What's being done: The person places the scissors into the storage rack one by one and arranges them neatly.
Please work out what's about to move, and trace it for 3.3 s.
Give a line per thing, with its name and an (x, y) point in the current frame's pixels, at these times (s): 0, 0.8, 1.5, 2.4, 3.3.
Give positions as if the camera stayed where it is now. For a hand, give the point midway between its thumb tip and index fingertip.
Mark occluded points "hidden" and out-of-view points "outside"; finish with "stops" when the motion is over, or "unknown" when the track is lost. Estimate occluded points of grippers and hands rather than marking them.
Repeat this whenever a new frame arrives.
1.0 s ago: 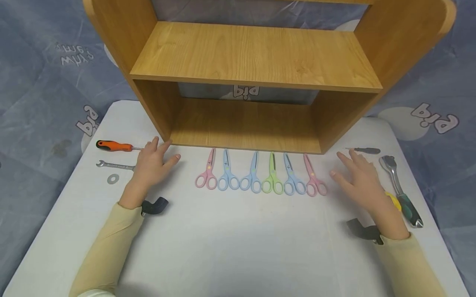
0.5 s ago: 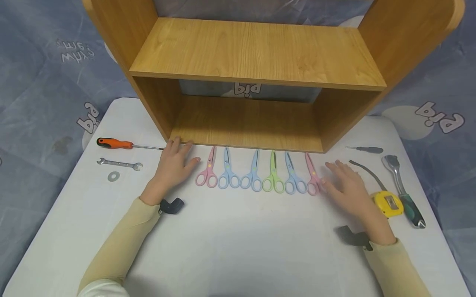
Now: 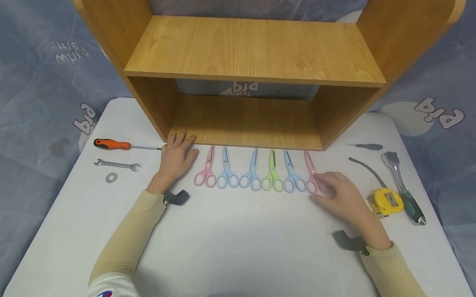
pink scissors: (313, 176) (315, 175) (321, 179) (294, 134) (177, 48)
right hand: (319, 186) (323, 188) (331, 186) (314, 157) (187, 61)

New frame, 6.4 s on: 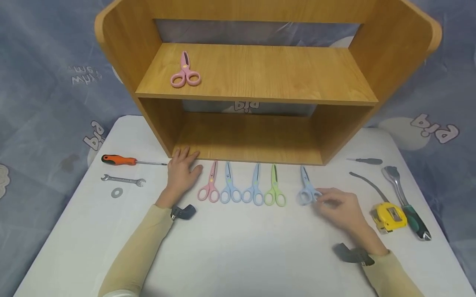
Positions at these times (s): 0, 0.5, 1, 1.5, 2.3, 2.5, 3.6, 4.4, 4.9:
blue scissors: (307, 186) (290, 124) (227, 62) (217, 70) stops
green scissors: (274, 187) (274, 187) (274, 187) (274, 187) (274, 187) (274, 187) (278, 188) (272, 189) (270, 99)
right hand: (324, 204) (305, 152) (238, 78) (228, 84) (294, 173) (299, 186) (291, 208) (289, 202) (289, 121)

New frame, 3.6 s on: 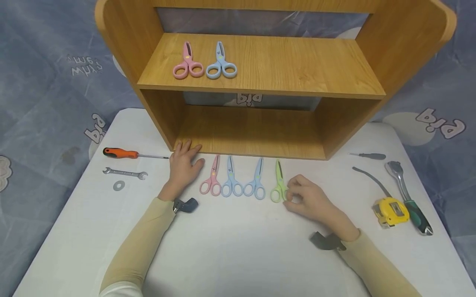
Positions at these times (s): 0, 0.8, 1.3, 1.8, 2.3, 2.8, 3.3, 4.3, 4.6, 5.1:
green scissors: (280, 183) (275, 185) (276, 94) (253, 63) stops
right hand: (294, 203) (292, 197) (296, 115) (261, 68) (259, 69) (269, 73) (271, 158) (270, 191) (272, 189) (272, 187)

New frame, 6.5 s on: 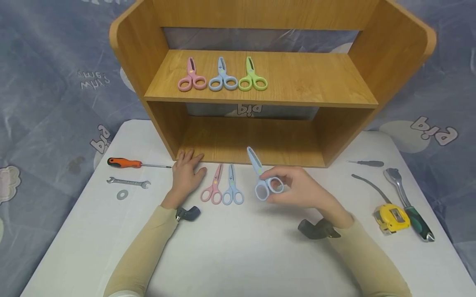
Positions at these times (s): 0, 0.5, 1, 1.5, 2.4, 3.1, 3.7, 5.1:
blue scissors: (262, 175) (304, 80) (281, 75) stops
right hand: (270, 190) (305, 99) (283, 83) (285, 83) (262, 156) (233, 199) (242, 207) (243, 192)

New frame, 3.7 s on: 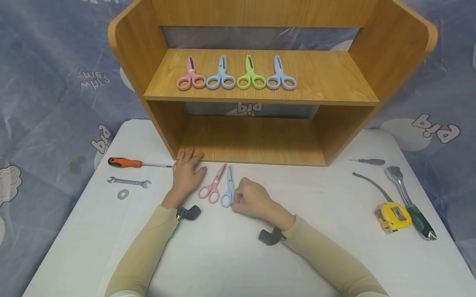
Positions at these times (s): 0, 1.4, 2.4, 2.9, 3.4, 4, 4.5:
blue scissors: (231, 188) (238, 181) (316, 75) (309, 75) stops
right hand: (242, 206) (243, 191) (322, 84) (318, 85) (317, 85) (330, 101) (289, 141)

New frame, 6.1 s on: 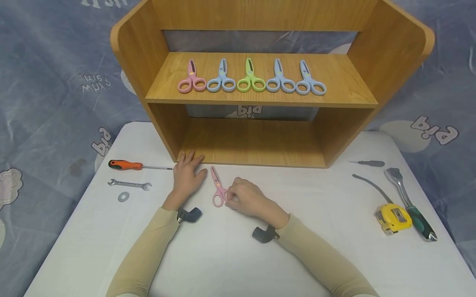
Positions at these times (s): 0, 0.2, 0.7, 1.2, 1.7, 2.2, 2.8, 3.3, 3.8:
pink scissors: (219, 187) (220, 186) (223, 191) (225, 198) (228, 198) (240, 193) (344, 72) (332, 78) (330, 78)
right hand: (234, 204) (236, 201) (233, 194) (233, 202) (235, 206) (248, 202) (340, 85) (340, 79) (336, 76)

